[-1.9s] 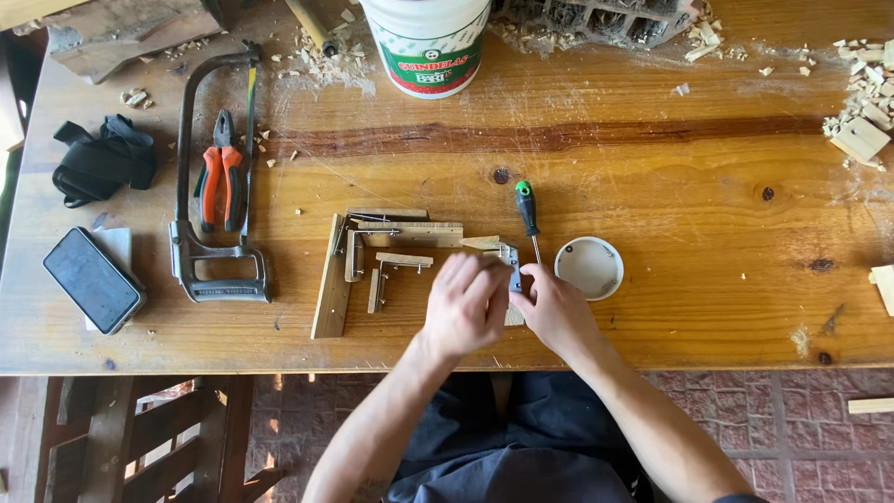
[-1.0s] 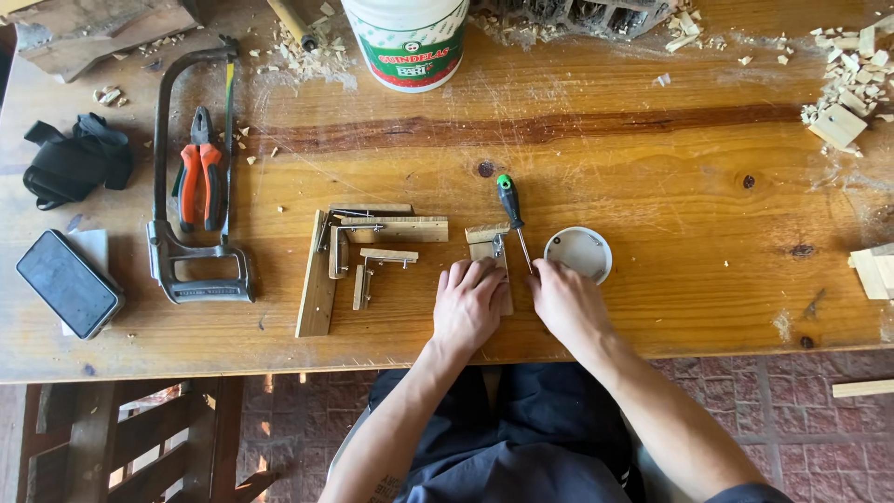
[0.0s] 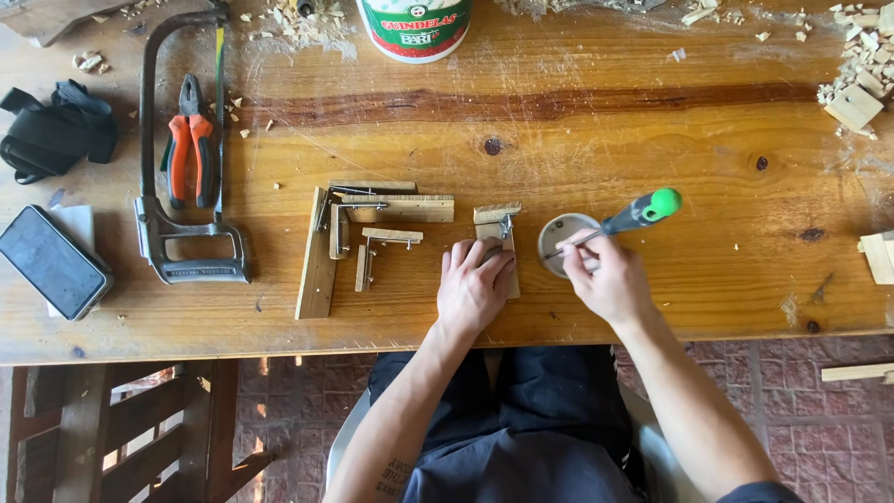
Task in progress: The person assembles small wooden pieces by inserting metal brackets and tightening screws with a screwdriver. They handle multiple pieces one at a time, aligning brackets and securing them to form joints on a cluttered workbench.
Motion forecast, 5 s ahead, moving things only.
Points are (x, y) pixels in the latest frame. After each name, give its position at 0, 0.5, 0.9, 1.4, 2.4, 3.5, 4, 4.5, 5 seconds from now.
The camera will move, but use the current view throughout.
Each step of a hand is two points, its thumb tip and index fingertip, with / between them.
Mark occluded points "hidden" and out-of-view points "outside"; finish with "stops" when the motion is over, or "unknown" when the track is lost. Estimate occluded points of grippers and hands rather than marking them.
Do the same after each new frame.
screwdriver with green and black handle: (615, 226) (577, 236) (574, 243) (559, 246) (570, 233) (568, 244) (600, 214) (607, 231) (584, 223)
round white lid: (570, 246) (549, 252) stops
right hand: (570, 248)/(569, 243) (529, 254)/(529, 247) (523, 253)/(520, 245) (521, 250)/(524, 244) (528, 246)/(522, 239) (528, 252)/(528, 242) (568, 238)/(571, 225) (599, 259)/(610, 249) (520, 267)/(525, 258)

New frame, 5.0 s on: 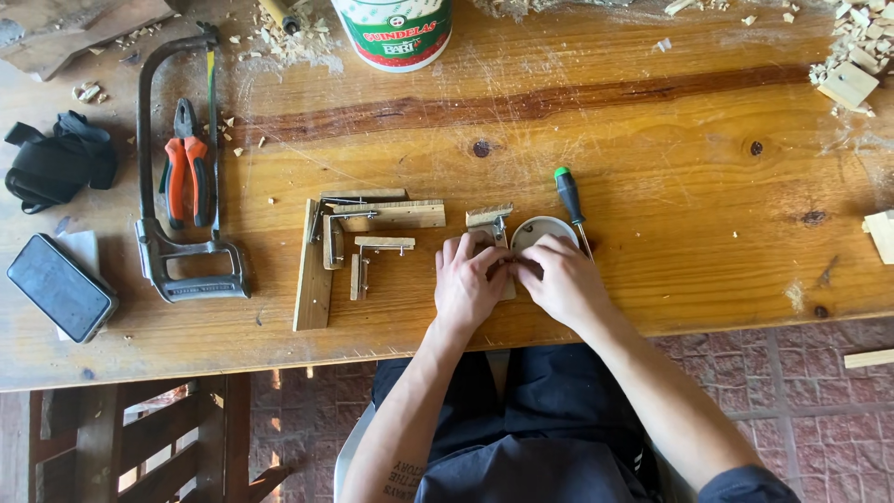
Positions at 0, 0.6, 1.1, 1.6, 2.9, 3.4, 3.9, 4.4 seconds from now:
screwdriver with green and black handle: (577, 219) (577, 223) (594, 190) (613, 216) (539, 216) (531, 215) (536, 201) (523, 204)
small wooden block with holes: (496, 258) (494, 255) (492, 251) (490, 250) (485, 245) stops
right hand: (515, 267)/(520, 258) (587, 248)/(594, 238) (598, 239)/(602, 235) (545, 220)/(545, 211) (505, 226)/(511, 217) (510, 225)/(519, 213) (517, 214)/(521, 205) (511, 211)/(511, 213)

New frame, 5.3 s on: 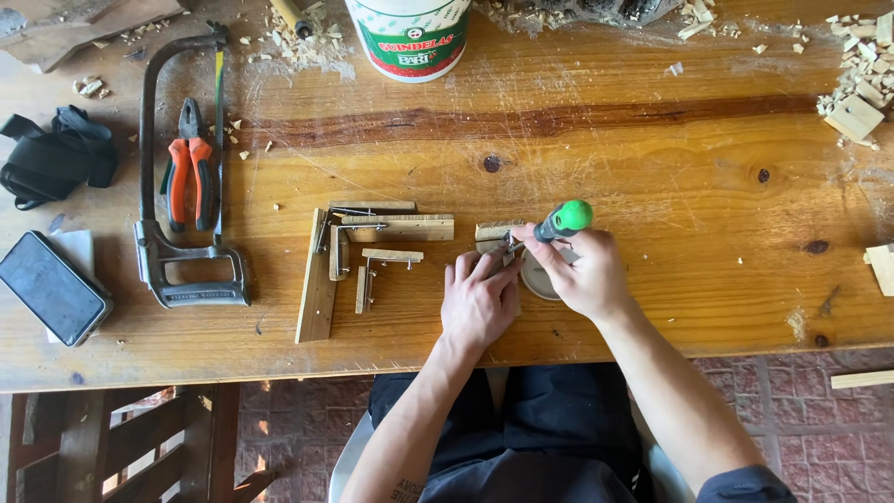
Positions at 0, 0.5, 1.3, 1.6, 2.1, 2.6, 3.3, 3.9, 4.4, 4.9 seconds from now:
screwdriver with green and black handle: (549, 229) (549, 229) (554, 220) (554, 229) (555, 228) (562, 219) (593, 200) (595, 214) stops
right hand: (524, 238)/(521, 227) (524, 238)/(517, 237) (534, 233)/(521, 224) (522, 242)/(519, 227) (530, 239)/(533, 229) (535, 234)/(533, 223) (590, 229)/(591, 216) (524, 257)/(533, 254) (509, 254)/(515, 250) (508, 256)/(517, 251)

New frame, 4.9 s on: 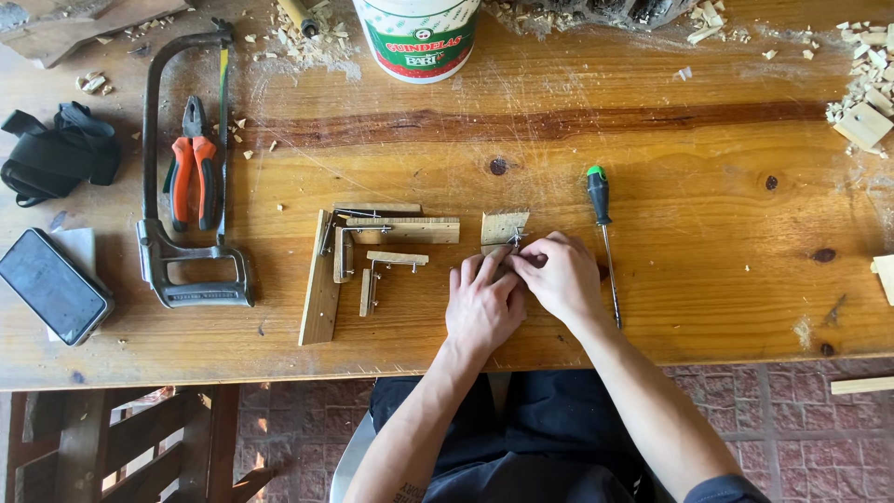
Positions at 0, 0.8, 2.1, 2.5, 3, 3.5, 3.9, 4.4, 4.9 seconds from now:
screwdriver with green and black handle: (603, 224) (603, 224) (603, 224) (713, 252) (691, 236) (548, 217) (612, 268) (619, 301) (634, 299)
small wooden block with holes: (503, 228) (503, 228) (500, 228) (498, 227) (499, 226) (504, 225) (544, 224) (547, 254) (508, 283)
small wooden block with holes: (494, 257) (494, 257) (498, 262) (499, 263) (497, 261) (495, 262) (511, 304) (511, 304) hidden
metal L-bracket: (513, 243) (513, 243) (512, 243) (510, 243) (513, 242) (511, 244) (522, 243) (524, 267) (495, 269)
left hand: (513, 287)/(515, 281) (514, 288)/(515, 282) (513, 283)/(522, 267) (513, 285)/(523, 267) (515, 283)/(524, 267) (513, 282)/(520, 265) (508, 279)/(497, 255) (524, 274)/(515, 253) (490, 273)/(478, 254)
right hand: (512, 259)/(522, 255) (513, 256)/(521, 254) (642, 280)/(658, 273) (642, 282)/(667, 267) (593, 244)/(586, 233) (519, 236)/(526, 219) (533, 235)/(545, 255) (541, 291)/(553, 282) (595, 296)/(578, 282)

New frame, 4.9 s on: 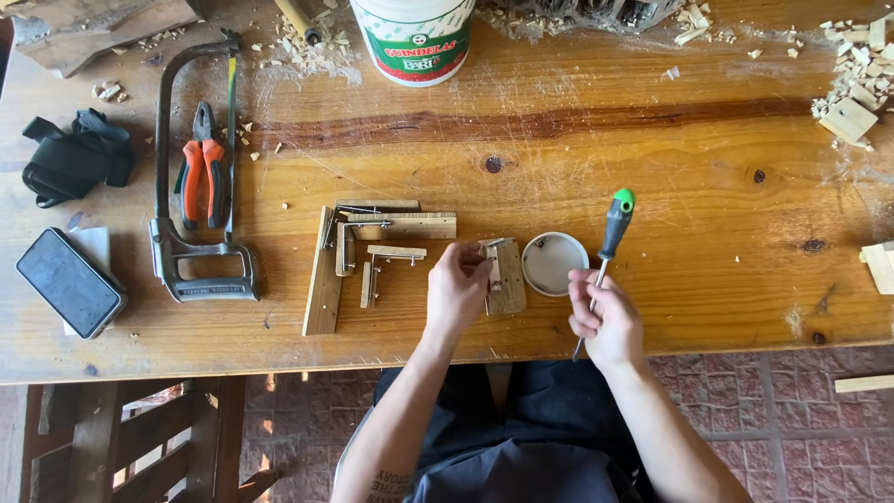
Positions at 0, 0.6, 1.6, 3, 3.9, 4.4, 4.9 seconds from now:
screwdriver with green and black handle: (605, 258) (592, 247) (533, 253) (667, 267) (563, 225) (537, 223) (543, 222)
left hand: (488, 265)/(477, 247) (498, 282)/(495, 272) (501, 280)/(495, 273) (525, 280)/(521, 276) (492, 259)/(488, 251) stops
right hand: (590, 286)/(573, 273) (536, 259)/(531, 257) (504, 268)/(503, 257) (623, 266)/(620, 260) (529, 234)/(531, 235) (508, 230)/(505, 229) (512, 234)/(512, 224)

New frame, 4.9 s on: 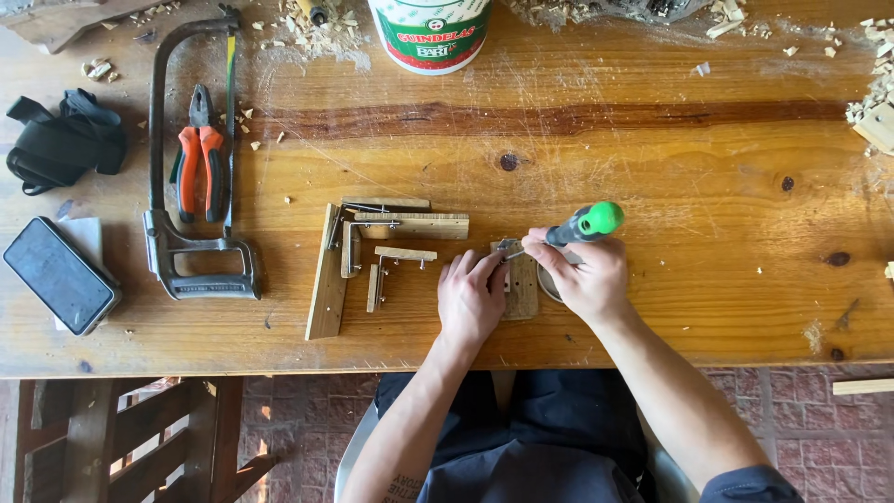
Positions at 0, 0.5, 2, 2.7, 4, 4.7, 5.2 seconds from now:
screwdriver with green and black handle: (564, 233) (558, 237) (612, 242) stops
small wooden block with holes: (518, 282) (518, 283) (520, 280) (520, 280) (650, 264) (644, 251) (644, 251)
metal L-bracket: (504, 256) (504, 255) hidden (437, 287) stops
left hand: (506, 265)/(503, 254) (506, 264)/(503, 255) (512, 248)/(512, 236) (430, 311)/(421, 311) (674, 289)/(655, 246) (460, 322)/(451, 286) (388, 312)/(376, 285)
right hand: (530, 244)/(530, 233) (524, 245)/(520, 225) (609, 252)/(617, 251) (626, 254)/(630, 251) (659, 277)/(671, 258) (482, 280)/(483, 261) (425, 266)/(422, 250)

